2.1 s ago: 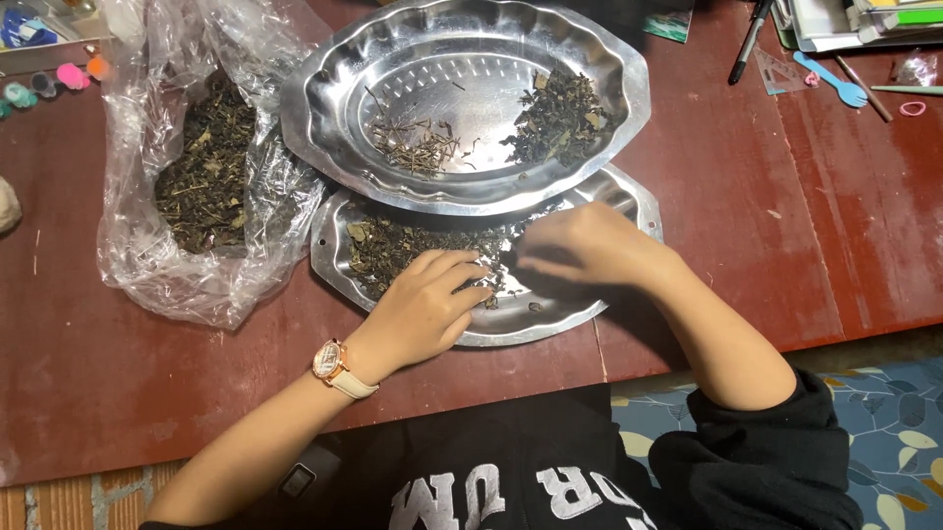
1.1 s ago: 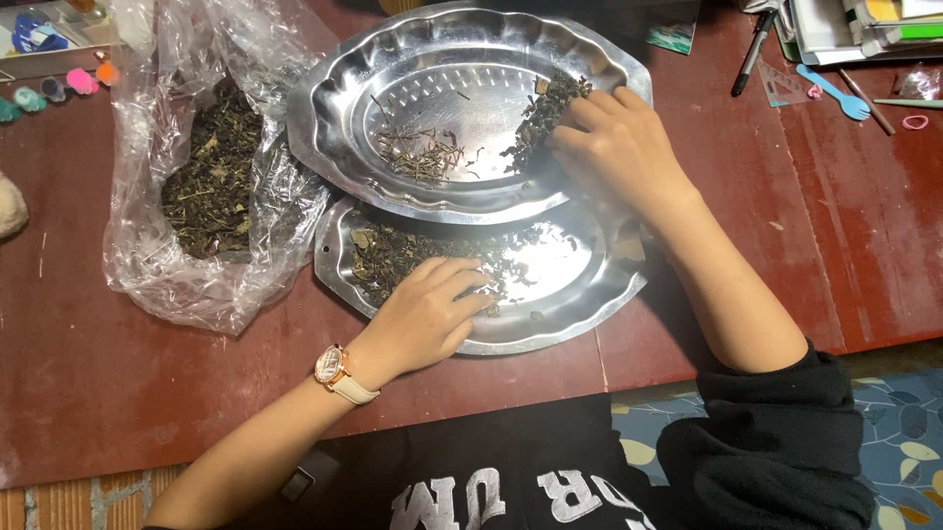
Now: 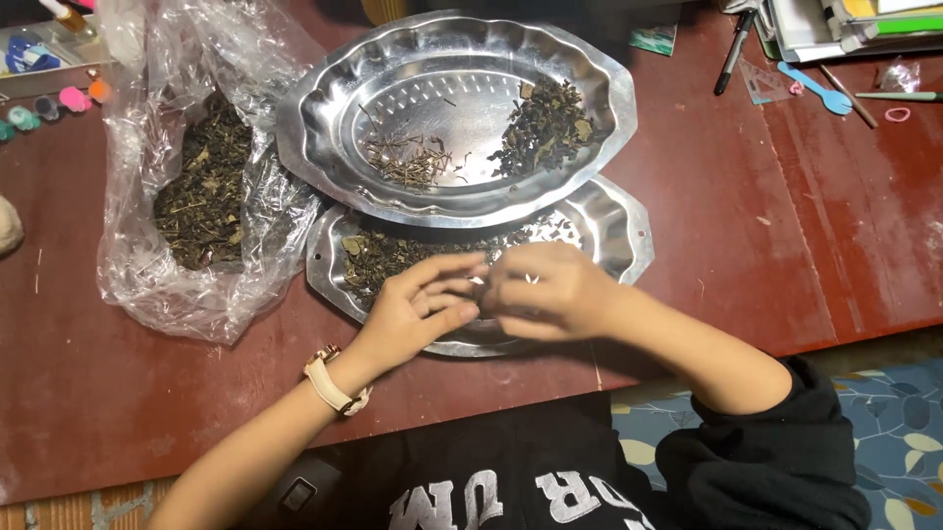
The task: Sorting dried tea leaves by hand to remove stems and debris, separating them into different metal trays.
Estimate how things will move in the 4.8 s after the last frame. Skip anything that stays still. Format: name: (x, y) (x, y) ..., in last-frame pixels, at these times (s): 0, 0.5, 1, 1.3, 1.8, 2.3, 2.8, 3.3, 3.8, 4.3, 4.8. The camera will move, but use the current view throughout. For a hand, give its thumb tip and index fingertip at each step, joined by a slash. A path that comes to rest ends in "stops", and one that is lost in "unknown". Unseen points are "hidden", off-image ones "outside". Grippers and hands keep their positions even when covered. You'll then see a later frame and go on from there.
left hand: (477, 311)/(480, 258) (472, 307)/(475, 282) (473, 309)/(478, 289) (472, 308)/(476, 289) (472, 303)/(476, 285) (469, 304)/(466, 287) (474, 307)/(469, 286) (462, 284)/(466, 275) (456, 278)/(461, 265) (401, 256)/(448, 229) (393, 260)/(448, 232)
right hand: (484, 315)/(502, 309) (476, 308)/(478, 311) (475, 295)/(482, 295) (474, 293)/(478, 292) (472, 291)/(482, 294) (469, 299)/(474, 294) (471, 288)/(478, 291) (479, 273)/(483, 274) (465, 162)/(462, 147) (430, 277)/(422, 263) (439, 272)/(433, 268)

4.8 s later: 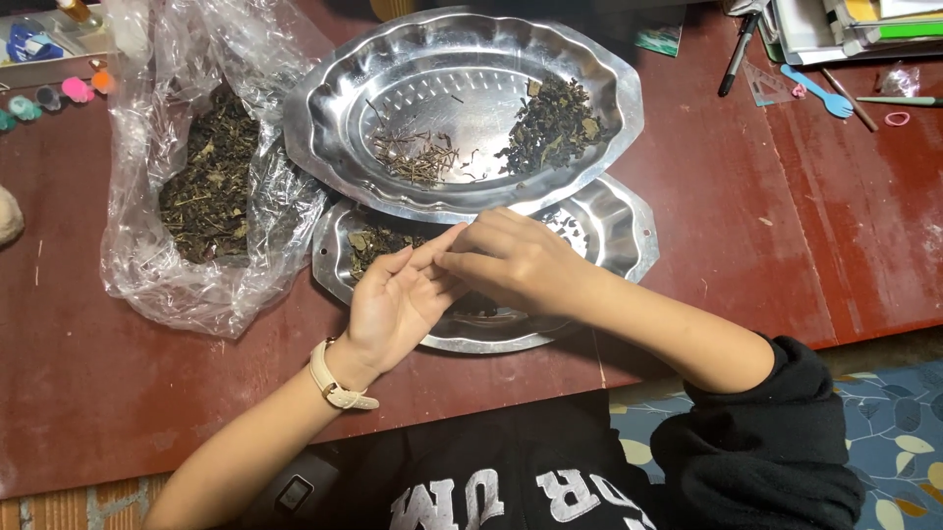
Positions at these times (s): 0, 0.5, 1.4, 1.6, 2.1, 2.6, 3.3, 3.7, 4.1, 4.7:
left hand: (402, 256)/(457, 230) (400, 259)/(444, 217) (426, 270)/(474, 231) (462, 275)/(492, 244) (485, 305)/(501, 293) (489, 308)/(501, 298) (468, 287)/(475, 282) (467, 291)/(462, 275) (462, 279)/(470, 282) (454, 281)/(480, 279)
right hand: (450, 269)/(444, 264) (446, 278)/(450, 274) (485, 251)/(475, 236) (568, 110)/(573, 95) (463, 210)/(469, 162) (400, 245)/(401, 151) (470, 224)/(474, 213) (524, 275)/(517, 262) (527, 273)/(517, 260) (559, 149)/(537, 130)

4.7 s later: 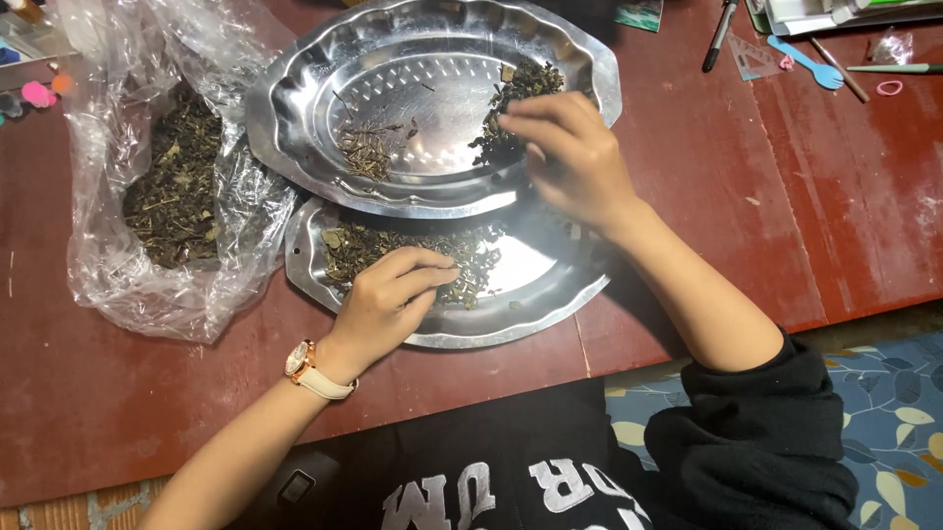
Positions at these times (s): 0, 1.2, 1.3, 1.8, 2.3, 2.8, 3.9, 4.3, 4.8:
left hand: (429, 278)/(454, 276) (440, 276)/(449, 270) (441, 277)/(449, 268) (446, 284)/(446, 262) stops
right hand: (530, 138)/(504, 119) (481, 285)/(469, 275) (483, 284)/(473, 271) (473, 274)/(471, 261) (483, 252)/(483, 247) (476, 235)/(479, 234) (457, 275)/(472, 270) (460, 263)/(473, 263) (458, 264)/(471, 264)

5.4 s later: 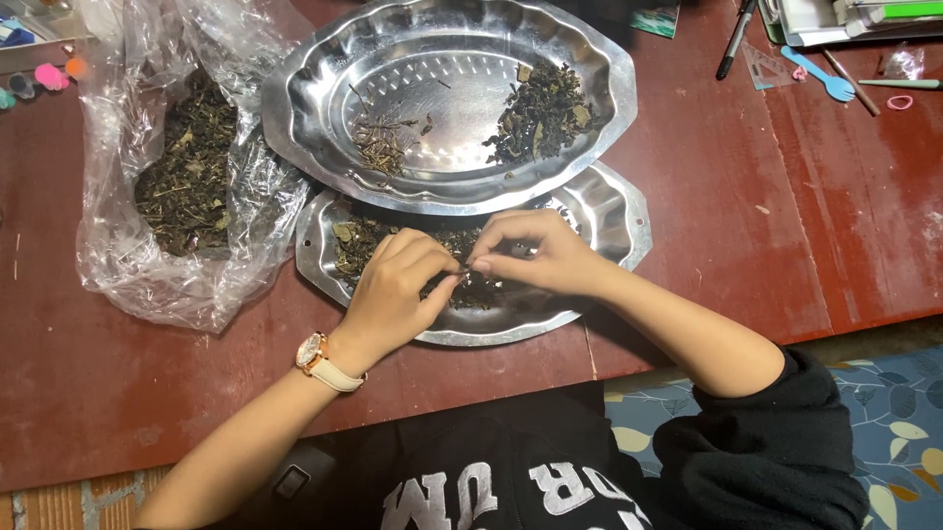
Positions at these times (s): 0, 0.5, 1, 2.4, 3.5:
left hand: (455, 276)/(455, 273) (467, 286)/(464, 273) (453, 271)/(444, 247) (364, 150)/(378, 141) (457, 273)/(455, 273)

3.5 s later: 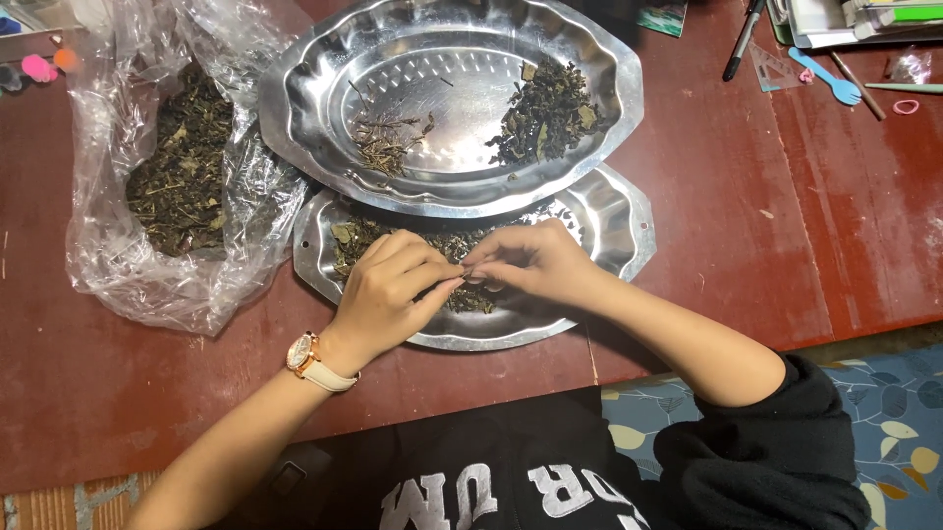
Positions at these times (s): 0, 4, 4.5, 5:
right hand: (475, 273)/(466, 265) (478, 300)/(474, 274) (473, 281)/(470, 259) (479, 286)/(484, 269)

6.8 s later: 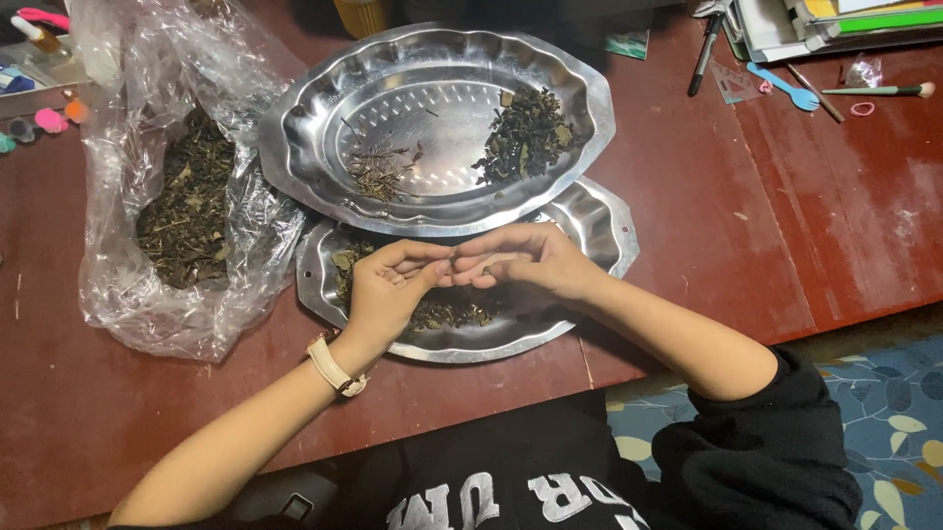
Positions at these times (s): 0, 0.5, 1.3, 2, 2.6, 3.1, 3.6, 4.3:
small dried tea leaf: (452, 264) (462, 267) (464, 275) (511, 229) hidden hidden hidden hidden
left hand: (446, 263)/(447, 246) (447, 260)/(450, 247) (465, 289)/(463, 260) (470, 297)/(477, 283) (455, 293)/(458, 300) (455, 296)/(461, 295) (447, 289)/(458, 293) (453, 280)/(464, 280)
right hand: (488, 271)/(460, 250) (488, 262)/(474, 259) (480, 291)/(468, 283) (519, 227)/(515, 225) (497, 311)/(489, 294) (484, 303)/(486, 301) (480, 300)/(484, 299) (478, 295)/(477, 295)

